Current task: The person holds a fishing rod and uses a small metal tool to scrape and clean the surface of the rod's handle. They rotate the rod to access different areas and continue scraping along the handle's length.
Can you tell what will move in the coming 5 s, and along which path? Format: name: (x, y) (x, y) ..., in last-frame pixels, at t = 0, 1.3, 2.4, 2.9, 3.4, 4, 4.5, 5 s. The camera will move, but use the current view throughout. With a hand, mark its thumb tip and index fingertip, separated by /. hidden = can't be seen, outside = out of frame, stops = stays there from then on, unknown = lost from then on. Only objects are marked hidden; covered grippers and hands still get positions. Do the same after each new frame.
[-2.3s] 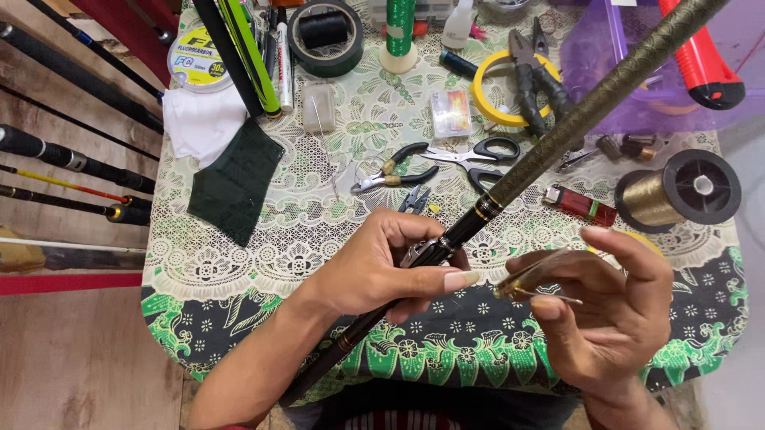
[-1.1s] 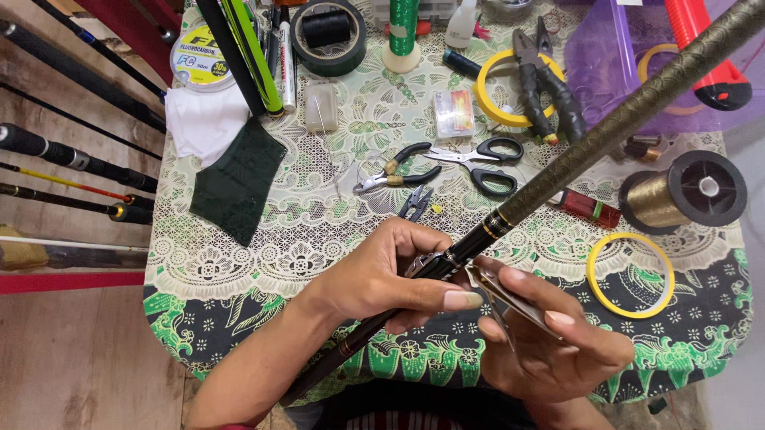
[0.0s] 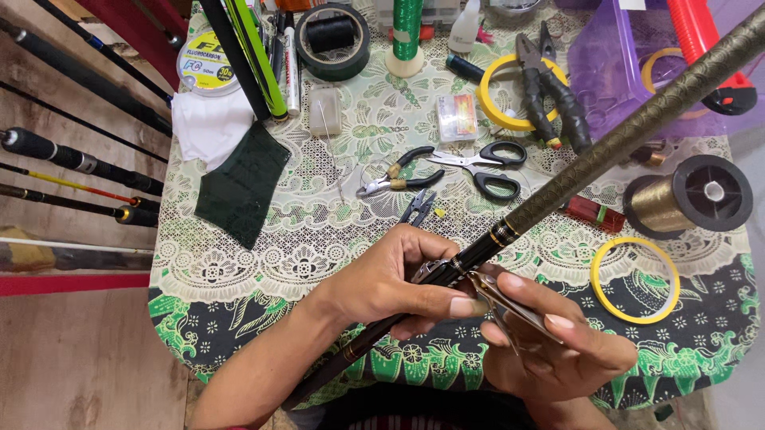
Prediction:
black and olive fishing rod: (503, 233) (503, 231) (458, 170) (444, 152) (457, 147) (498, 180) (521, 194) (513, 190)
metal nail clipper: (510, 306) (506, 308) hidden (522, 249) (522, 249) (522, 249) (522, 249) hidden
left hand: (472, 309)/(456, 305) (472, 309)/(479, 300) (449, 251)/(440, 251) (450, 243)/(446, 220) (439, 227)/(433, 185) (463, 257)/(453, 199) (484, 263)/(472, 218) (472, 267)/(462, 211)
right hand: (495, 332)/(562, 327) (497, 327)/(556, 326) (496, 267)/(468, 230) (652, 158)/(622, 178) (711, 183)/(684, 178) (537, 206)/(523, 171) (553, 169)/(526, 156) (481, 252)/(495, 241)

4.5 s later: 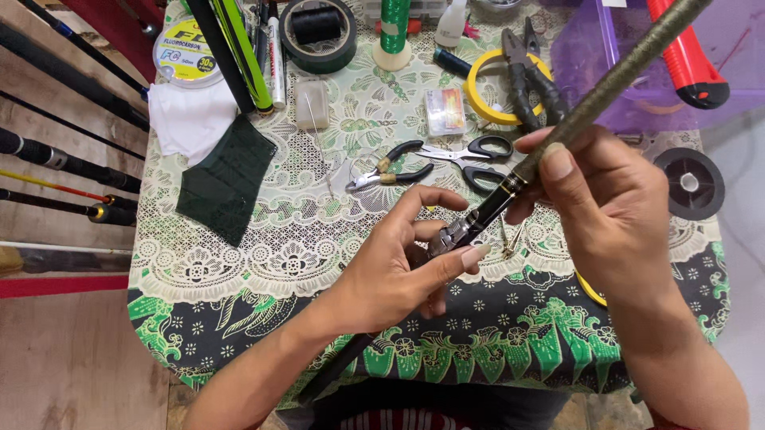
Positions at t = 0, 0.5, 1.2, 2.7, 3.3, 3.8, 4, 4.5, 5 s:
metal nail clipper: (509, 238) hidden hidden (540, 271) (549, 238) (561, 241) (580, 235) (563, 236) (525, 274)
left hand: (479, 253)/(465, 209) (467, 257)/(456, 201) (468, 258)/(460, 198) (478, 263)/(462, 239) (476, 256)/(458, 235) (473, 253)/(458, 231) (474, 253)/(455, 232) (471, 255)/(459, 232) (476, 260)/(464, 240)
right hand: (546, 158)/(519, 147) (475, 242)/(489, 230) (495, 242)/(494, 232) (531, 291)/(615, 264) (564, 260)/(575, 220) (552, 246)/(543, 230) (563, 236)/(576, 248) (551, 256)/(584, 214) (501, 302)/(564, 285)

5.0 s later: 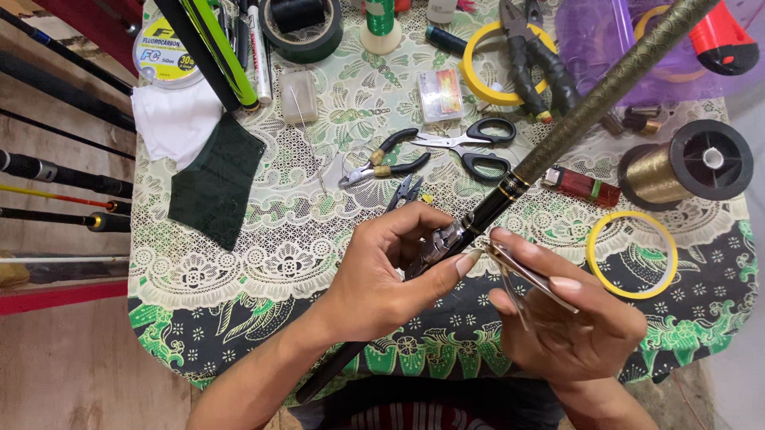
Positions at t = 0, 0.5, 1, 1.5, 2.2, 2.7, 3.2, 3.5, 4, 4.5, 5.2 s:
black and olive fishing rod: (513, 186) (512, 185) (514, 184) (514, 185) (512, 182) (511, 180) (521, 179) (527, 183) (555, 231) (532, 258) (560, 274)
metal nail clipper: (521, 278) (513, 274) (511, 275) (511, 275) (510, 275) (534, 266) (498, 249) (503, 269) stops
left hand: (470, 262)/(457, 240) (469, 260)/(455, 241) (469, 260)/(456, 241) (469, 260)/(453, 238) (469, 260)/(454, 238) (468, 258)/(453, 234) (469, 265)/(461, 232) (476, 268)/(465, 236) (482, 291)/(475, 262) (446, 286)/(419, 270) (426, 327)/(387, 290)
right hand: (500, 304)/(568, 288) (495, 302)/(547, 280) (492, 300)/(542, 279) (489, 297)/(540, 282) (488, 294)/(537, 285) (501, 288)/(564, 267) (487, 259)/(507, 236) (530, 239)/(518, 224) (720, 176)/(606, 163) (684, 224)/(601, 218) (724, 250)/(645, 236)

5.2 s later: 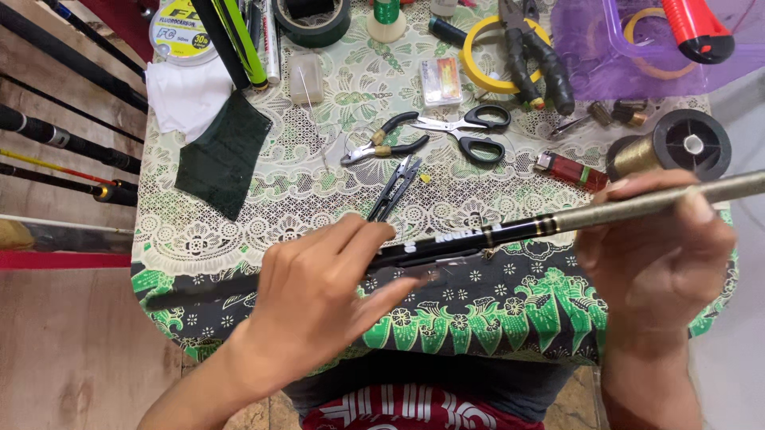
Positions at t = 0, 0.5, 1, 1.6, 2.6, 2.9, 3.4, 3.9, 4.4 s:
black and olive fishing rod: (545, 226) (591, 236) (562, 207) (565, 206) (574, 206) (579, 209) (585, 220) (585, 231) (544, 212)
left hand: (419, 282)/(384, 243) (399, 352)/(363, 367) (417, 345)/(419, 335) (422, 344)/(415, 318) (415, 334)/(405, 306) (411, 327)/(400, 306) (410, 327)/(391, 300) (399, 323)/(385, 309) (348, 311)/(336, 295)
right hand: (691, 201)/(623, 193) (751, 169)/(652, 160) (524, 269)/(505, 237) (526, 263)/(503, 231) (525, 258)/(508, 214) (528, 258)/(508, 213) (529, 271)/(505, 225) (535, 284)/(510, 239) (591, 262)/(539, 202)

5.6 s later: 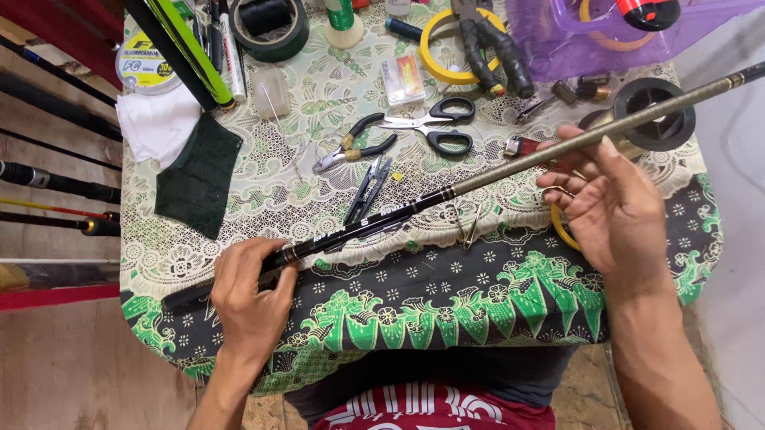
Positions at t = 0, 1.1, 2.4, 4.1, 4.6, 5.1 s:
black and olive fishing rod: (447, 193) (450, 198) (422, 208) (359, 235) (363, 243) (327, 233)
long thin metal needle: (282, 131) (282, 131) (276, 134) hidden hidden (235, 193)
left hand: (286, 259)/(278, 241) (298, 257)/(285, 245) (315, 261)/(288, 242) (317, 336)/(317, 308) (336, 336)/(337, 303) (307, 325)/(311, 294)
right hand: (602, 145)/(559, 134) (559, 202)/(531, 204) (275, 126)/(301, 143) (581, 140)/(561, 136) (278, 197)/(290, 200) (235, 195)/(245, 198)

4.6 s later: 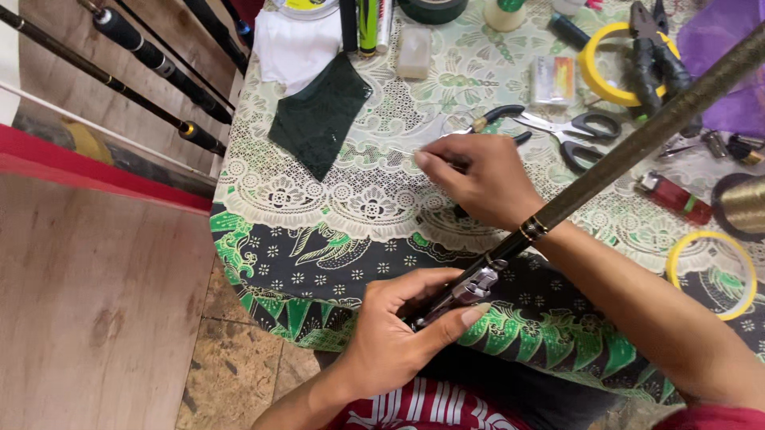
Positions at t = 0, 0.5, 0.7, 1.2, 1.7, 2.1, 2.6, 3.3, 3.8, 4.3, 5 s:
black and olive fishing rod: (532, 229) (491, 208) (487, 208) (481, 202) (500, 206) (536, 215) (541, 217) (540, 217) (528, 213) (503, 225) (486, 220)
long thin metal needle: hidden (366, 140) (366, 140) (367, 140) (520, 203) (555, 285) (548, 275) (556, 279) (579, 256) (384, 158) (362, 144)
left hand: (478, 313)/(472, 280) (446, 293)/(444, 263) (443, 291)/(441, 262) (442, 290)/(437, 263) (460, 291)/(460, 273) (489, 301)/(488, 278) (489, 297)/(495, 293) (488, 295)/(494, 293) (476, 298)/(484, 285) (458, 312)/(456, 286) (446, 305)/(442, 276)
right hand: (419, 156)/(422, 163) (369, 141)/(374, 148) (368, 140)/(374, 147) (370, 139)/(375, 146) (550, 220)/(552, 218) (589, 298)/(599, 294) (580, 291)/(588, 289) (591, 291)/(600, 292) (617, 261)/(614, 264) (405, 163)/(410, 166) (369, 143)/(374, 153)

